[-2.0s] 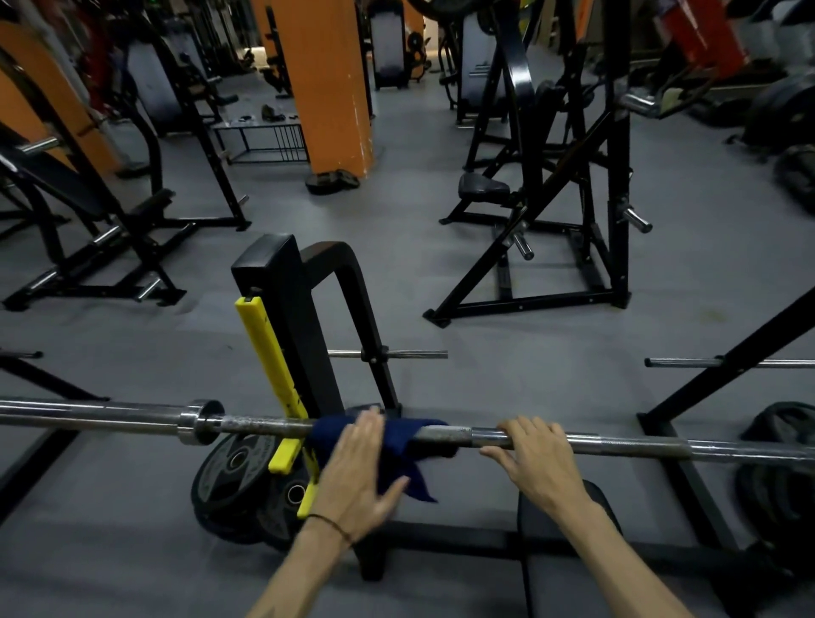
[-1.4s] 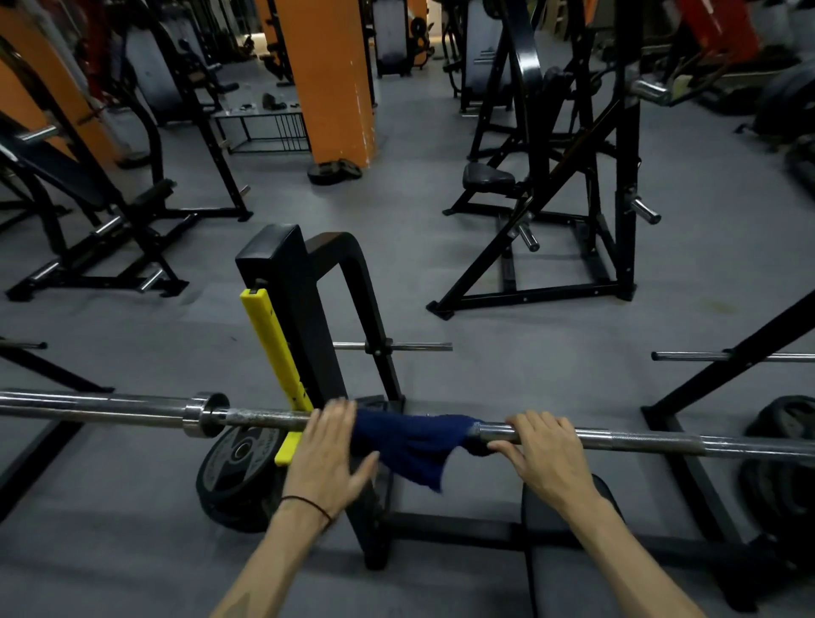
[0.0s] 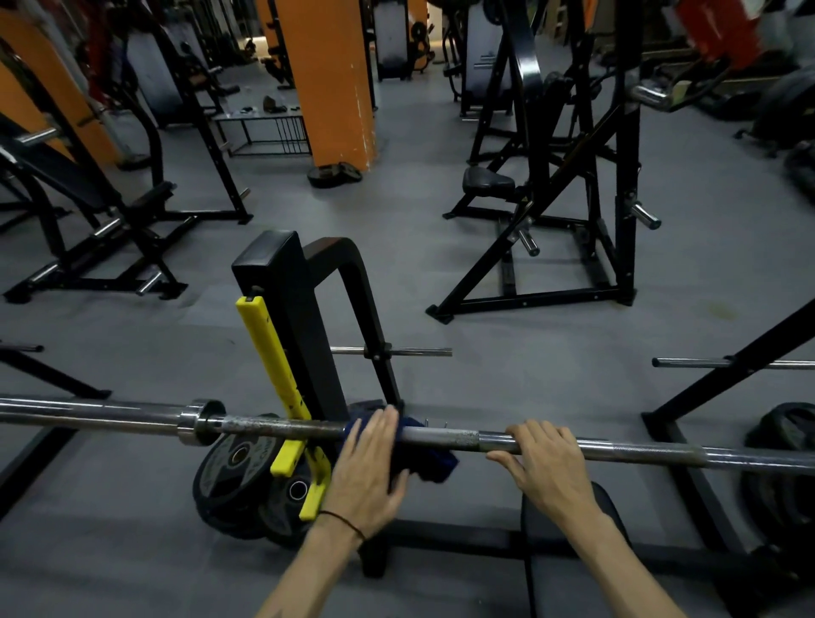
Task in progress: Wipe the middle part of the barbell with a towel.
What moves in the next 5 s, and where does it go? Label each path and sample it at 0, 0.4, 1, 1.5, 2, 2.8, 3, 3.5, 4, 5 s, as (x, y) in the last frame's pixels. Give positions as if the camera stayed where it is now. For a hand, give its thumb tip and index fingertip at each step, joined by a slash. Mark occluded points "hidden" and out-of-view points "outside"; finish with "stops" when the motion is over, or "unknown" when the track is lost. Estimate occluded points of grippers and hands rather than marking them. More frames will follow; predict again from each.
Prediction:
dark blue towel: (401, 446) (357, 460) (401, 462) (372, 462) (381, 450) (358, 447) (413, 450) (437, 454) (444, 449) (470, 447)
steel barbell: (618, 451) (618, 452) (620, 451) (618, 451) (619, 451) (617, 449) (624, 451) (624, 451) (608, 450) (597, 447)
left hand: (405, 475)/(393, 415) (434, 489)/(429, 426) (458, 506)/(460, 431) (443, 500)/(443, 423) (450, 498)/(464, 424) (374, 489)/(380, 420) (467, 497)/(487, 436) (503, 502)/(526, 431) (368, 434)/(355, 401) (370, 421)/(357, 393)
right hand: (491, 445)/(515, 440) (490, 446)/(514, 441) (482, 432)/(523, 454) (509, 452)/(531, 443) (507, 454)/(533, 448) (511, 453)/(523, 411) (515, 444)/(529, 392) (521, 430)/(524, 401) (389, 463)/(403, 417) (466, 451)/(489, 413)

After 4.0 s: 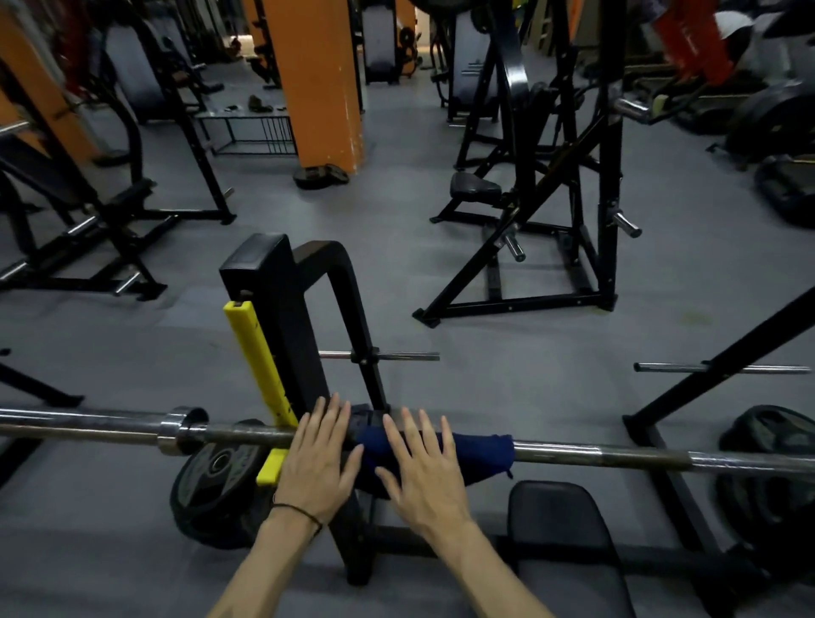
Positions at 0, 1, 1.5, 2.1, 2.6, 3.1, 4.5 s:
dark blue towel: (436, 456) (461, 454) (531, 465) (452, 448) (507, 449) (554, 459) (518, 453)
steel barbell: (599, 456) (588, 453) (578, 453) (578, 452) (588, 453) (605, 452) (602, 453)
left hand: (359, 441)/(344, 408) (361, 428)/(347, 399) (362, 431)/(348, 399) (361, 432)/(349, 443) (365, 419)/(359, 425) (397, 440)/(383, 411) (390, 473)/(390, 445)
right hand: (380, 471)/(394, 424) (458, 458)/(480, 419) (486, 439)/(522, 425) (412, 466)/(432, 421) (505, 449)/(530, 419) (465, 439)/(499, 417) (523, 463)/(542, 425)

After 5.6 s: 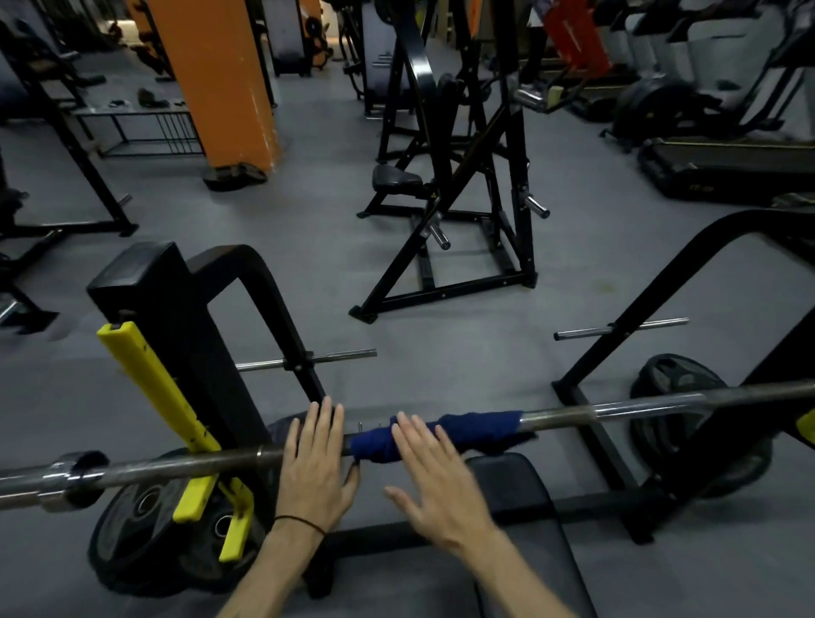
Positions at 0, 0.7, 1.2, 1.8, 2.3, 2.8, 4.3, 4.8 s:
dark blue towel: (443, 436) (510, 429) (473, 434) (462, 439) (456, 442) (492, 424) (486, 430) (452, 436)
left hand: (353, 469)/(336, 412) (353, 469)/(362, 431) (379, 459)/(365, 455) (375, 470)/(365, 400) (372, 470)/(363, 403) (379, 459)/(368, 399) (384, 457)/(367, 395) (368, 462)/(366, 434)
right hand: (387, 479)/(403, 419) (431, 434)/(462, 400) (406, 445)/(423, 410) (460, 460)/(453, 427) (470, 429)/(474, 405) (488, 428)/(497, 399) (410, 447)/(443, 408) (393, 460)/(418, 411)

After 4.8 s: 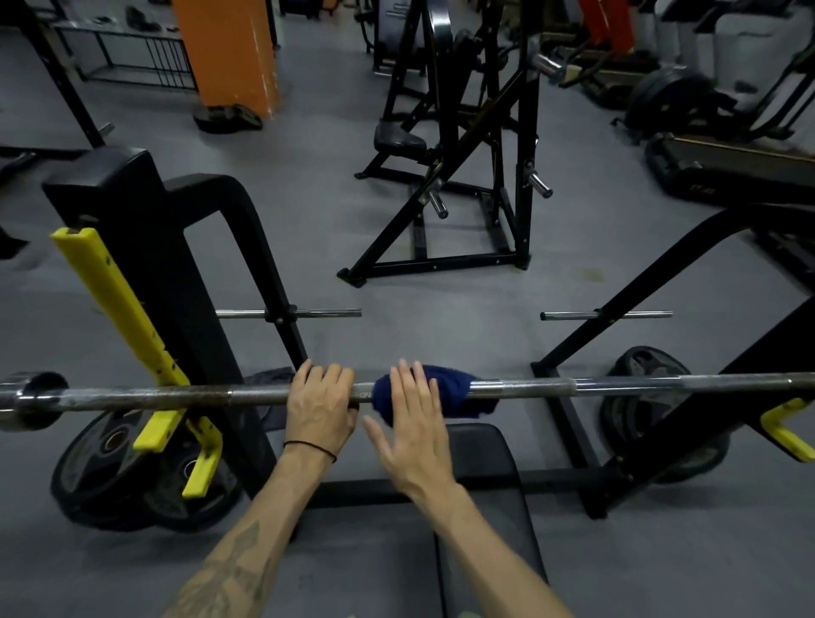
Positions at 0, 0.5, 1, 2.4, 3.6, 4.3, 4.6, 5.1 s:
dark blue towel: (430, 392) (421, 396) (426, 397) (468, 395) (544, 402) (486, 399) (480, 398) (516, 402)
left hand: (342, 412)/(343, 384) (352, 413)/(337, 409) (356, 416)/(358, 373) (362, 415)/(369, 361) (417, 390)/(370, 392) (418, 364)/(394, 341) (417, 367)/(392, 334) (413, 364)/(388, 334)
right hand: (369, 410)/(399, 365) (390, 416)/(407, 371) (391, 414)/(406, 370) (473, 401)/(496, 363) (513, 376)/(537, 364) (501, 395)/(516, 363) (442, 412)/(462, 367) (522, 385)/(538, 363)

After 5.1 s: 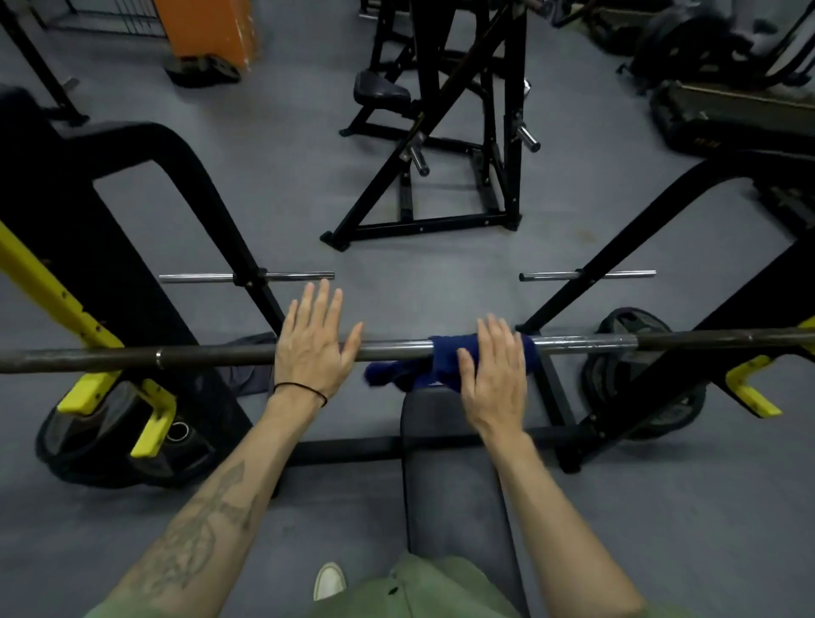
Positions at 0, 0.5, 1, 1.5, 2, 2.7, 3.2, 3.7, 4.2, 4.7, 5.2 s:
dark blue towel: (461, 361) (501, 353) (452, 353) (459, 348) (502, 357) (520, 352) (494, 352) (470, 353) (527, 348) (483, 356) (539, 354)
steel barbell: (452, 348) (462, 347) (464, 348) stops
left hand: (354, 324)/(331, 293) (368, 331)/(351, 350) (366, 317)/(354, 335) (381, 323)/(359, 314) (385, 325)/(363, 306) (389, 326)/(380, 343) (397, 326)/(382, 344) (406, 325)/(384, 308) (407, 326)/(387, 308) (403, 324)/(395, 344) (416, 326)/(400, 317)
right hand: (465, 344)/(486, 321) (411, 348)/(449, 320) (370, 376)/(398, 329) (453, 363)/(463, 320) (441, 351)/(472, 323) (479, 350)/(517, 323) (393, 371)/(425, 325) (461, 376)/(478, 331) (491, 368)/(537, 338) (482, 309)/(495, 299) (477, 324)/(493, 319)

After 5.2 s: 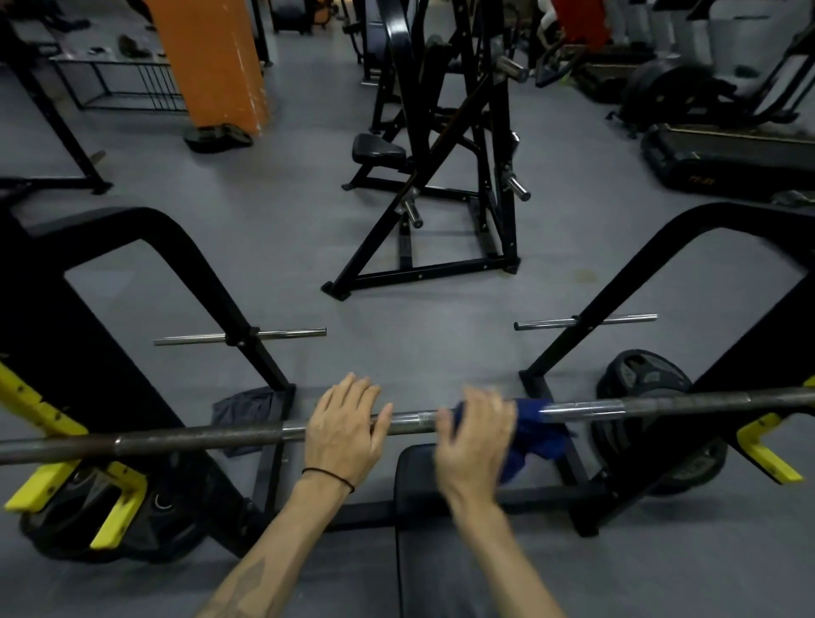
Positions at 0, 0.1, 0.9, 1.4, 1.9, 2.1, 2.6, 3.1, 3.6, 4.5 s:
dark blue towel: (516, 431) (448, 418) (529, 417) (484, 418) (462, 433) (528, 422) (553, 421) (571, 411) (478, 422) (437, 434)
left hand: (385, 402)/(372, 390) (383, 406)/(374, 381) (377, 413)/(371, 439) (398, 394)/(374, 376) (396, 393)/(373, 385) (395, 391)/(374, 385) (389, 395)/(374, 402) (393, 396)/(377, 408) (417, 401)/(397, 425) (388, 377)/(382, 400)
right hand: (448, 401)/(469, 391) (392, 435)/(412, 399) (462, 402)/(464, 398) (442, 430)/(446, 398) (498, 424)/(520, 387) (467, 406)/(496, 386) (495, 404)/(507, 388) (574, 420)/(597, 391) (454, 434)/(472, 391) (431, 440)/(442, 397)

